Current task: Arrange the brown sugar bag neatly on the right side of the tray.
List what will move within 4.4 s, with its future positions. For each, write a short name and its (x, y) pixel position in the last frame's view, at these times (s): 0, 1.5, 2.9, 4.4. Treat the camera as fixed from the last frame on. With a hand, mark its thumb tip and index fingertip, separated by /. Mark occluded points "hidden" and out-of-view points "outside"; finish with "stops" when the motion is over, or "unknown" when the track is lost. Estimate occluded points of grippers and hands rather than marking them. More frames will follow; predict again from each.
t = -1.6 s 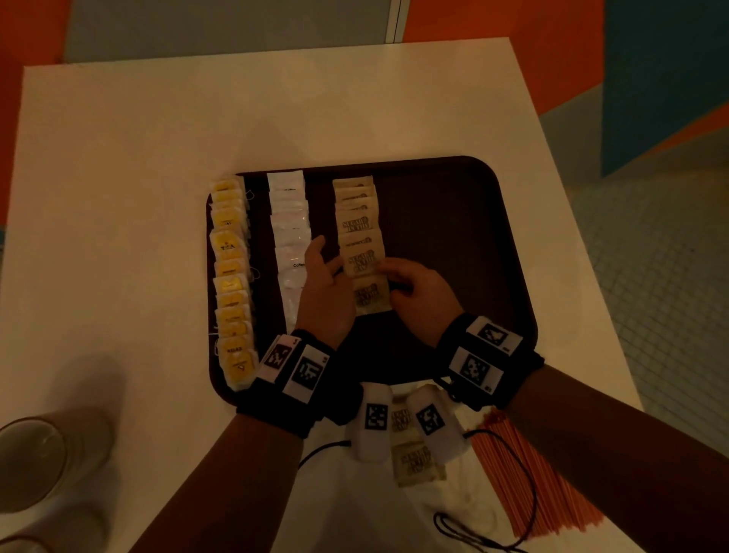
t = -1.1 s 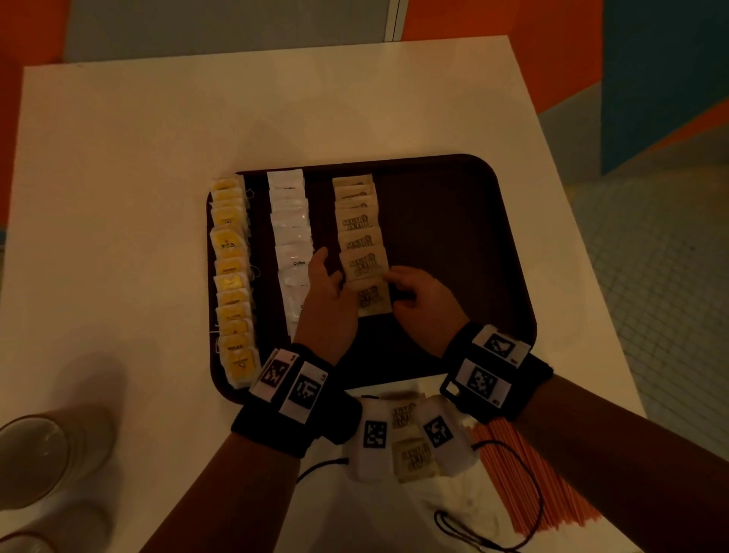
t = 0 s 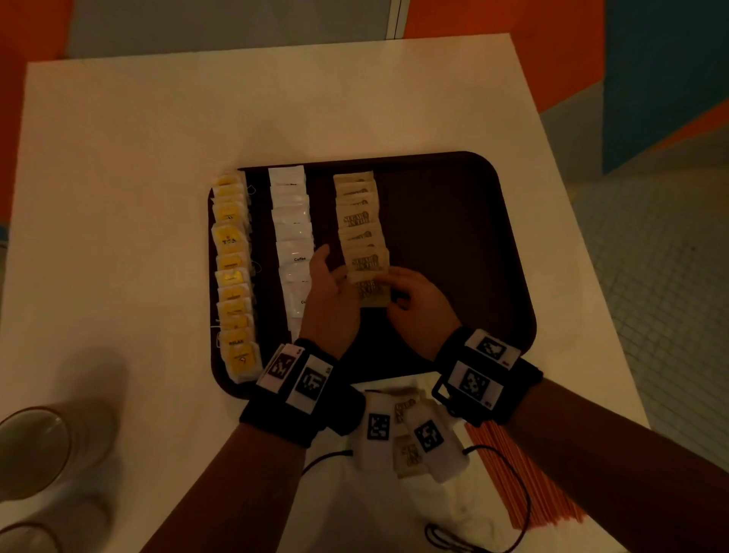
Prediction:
left hand: (350, 275)/(326, 244) (341, 240)/(322, 206) (349, 248)/(323, 210) (364, 277)/(350, 241)
right hand: (388, 302)/(374, 275) (390, 252)/(370, 219) (386, 256)/(385, 220) (407, 289)/(402, 252)

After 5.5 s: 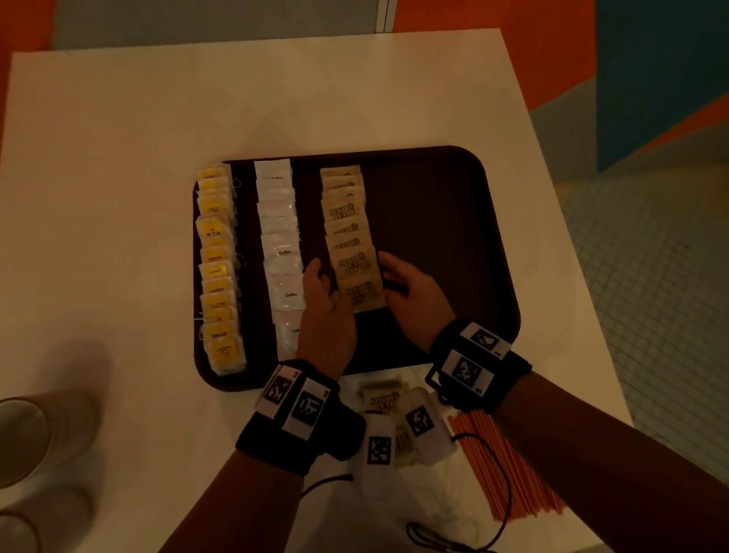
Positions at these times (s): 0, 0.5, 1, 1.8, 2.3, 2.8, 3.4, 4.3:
small bunch of brown sugar packets: (393, 418) (391, 436) (386, 437) (379, 458) (362, 430) (364, 301) (359, 304) (358, 330)
left hand: (340, 291)/(315, 254) (317, 426)/(337, 410) (390, 448)/(361, 405) (326, 427)/(329, 390) (337, 415)/(345, 383) (342, 308)/(344, 281) (326, 299)/(328, 269) (329, 342)/(325, 303)
right hand: (387, 289)/(376, 250) (403, 410)/(388, 378) (386, 414)/(385, 388) (409, 423)/(404, 390) (370, 410)/(372, 364) (377, 300)/(377, 278) (379, 299)/(376, 282) (383, 331)/(383, 323)

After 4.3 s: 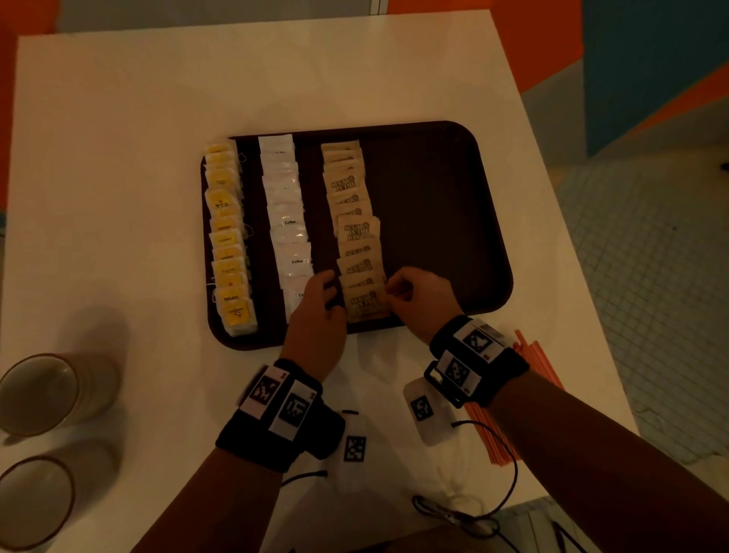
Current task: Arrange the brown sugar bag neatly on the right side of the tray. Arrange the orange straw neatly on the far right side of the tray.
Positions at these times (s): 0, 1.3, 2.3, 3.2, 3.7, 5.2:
left hand: (336, 303)/(331, 268) (341, 265)/(341, 232) (342, 289)/(338, 253) (311, 338)/(328, 309) unknown
right hand: (386, 293)/(386, 286) (389, 253)/(374, 221) (399, 287)/(385, 265) (433, 304)/(416, 286) unknown

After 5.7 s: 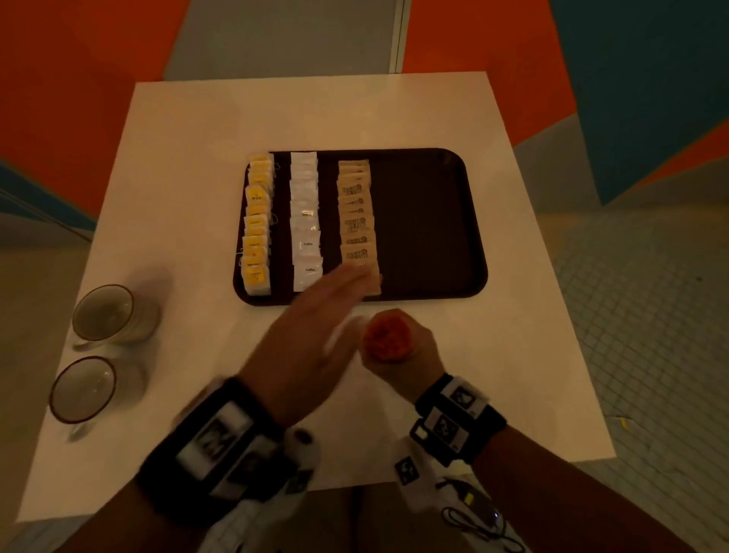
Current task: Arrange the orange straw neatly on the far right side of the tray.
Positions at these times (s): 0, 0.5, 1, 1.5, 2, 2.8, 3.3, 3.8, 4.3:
bunch of orange straws: (387, 339) (401, 284) (412, 241) (421, 207) (414, 192) (420, 206) (419, 210) (421, 211) (404, 120)
left hand: (372, 315)/(385, 262) (425, 322)/(419, 306) (407, 302)/(408, 290) (405, 193)/(410, 185) (409, 189)/(413, 195) (387, 197)/(393, 202) (383, 190)/(385, 197) (383, 186)/(388, 193) (359, 228)/(366, 220)
right hand: (357, 349)/(366, 331) (381, 333)/(382, 327) (368, 338)/(374, 318) (396, 224)/(405, 204) (395, 201)/(402, 203) (446, 197)/(445, 198) (453, 202)/(450, 203) (449, 211)/(437, 207) (466, 241)/(463, 231)

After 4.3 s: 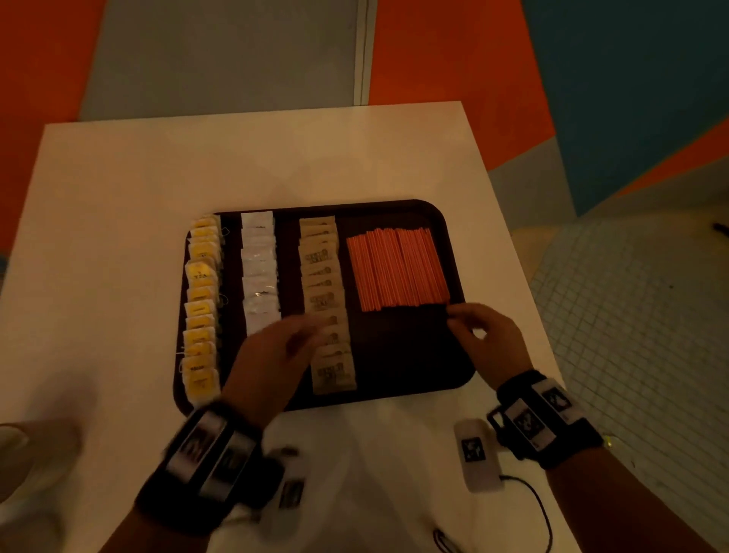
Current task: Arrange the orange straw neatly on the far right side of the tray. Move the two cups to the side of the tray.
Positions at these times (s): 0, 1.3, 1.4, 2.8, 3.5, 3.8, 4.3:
dark brown tray: (325, 302) (314, 246) (314, 232) (315, 188) stops
white cup with brown rim: (23, 537) (23, 537) (23, 537) (23, 537) (23, 537) (29, 543) outside
left hand: (324, 334)/(333, 319) (200, 357)/(206, 352) (203, 334)/(210, 325) (202, 288)/(203, 262) outside outside outside
right hand: (452, 323)/(447, 310) (418, 323)/(414, 316) (415, 309)/(412, 303) (414, 277)/(415, 256) (273, 489)/(270, 489) (116, 499)/(121, 454) outside/(12, 412)

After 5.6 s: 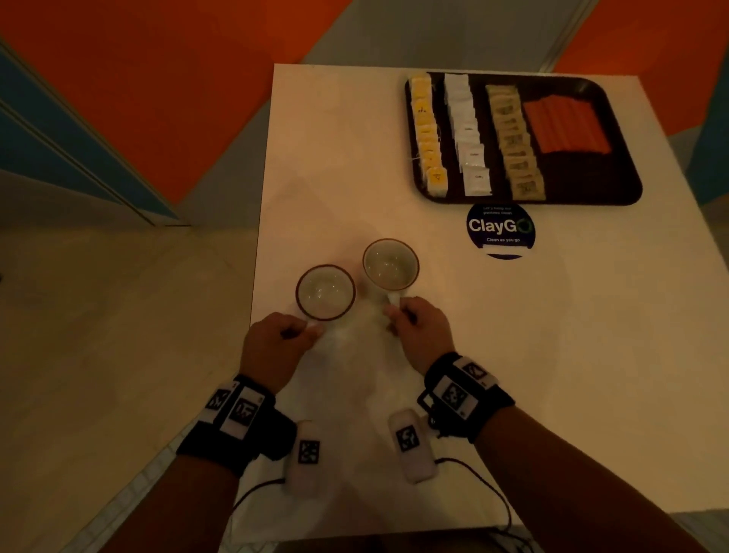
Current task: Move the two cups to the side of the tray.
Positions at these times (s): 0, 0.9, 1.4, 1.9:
white cup with brown rim: (391, 268) (378, 108) (378, 85) (375, 79)
white cup with brown rim: (326, 294) (326, 119) (321, 90) (323, 83)
left hand: (321, 325)/(311, 337) (332, 133)/(324, 147) (325, 104)/(321, 117) (325, 95)/(321, 107)
right hand: (386, 305)/(394, 324) (375, 139)/(379, 151) (378, 113)/(376, 124) (378, 104)/(377, 118)

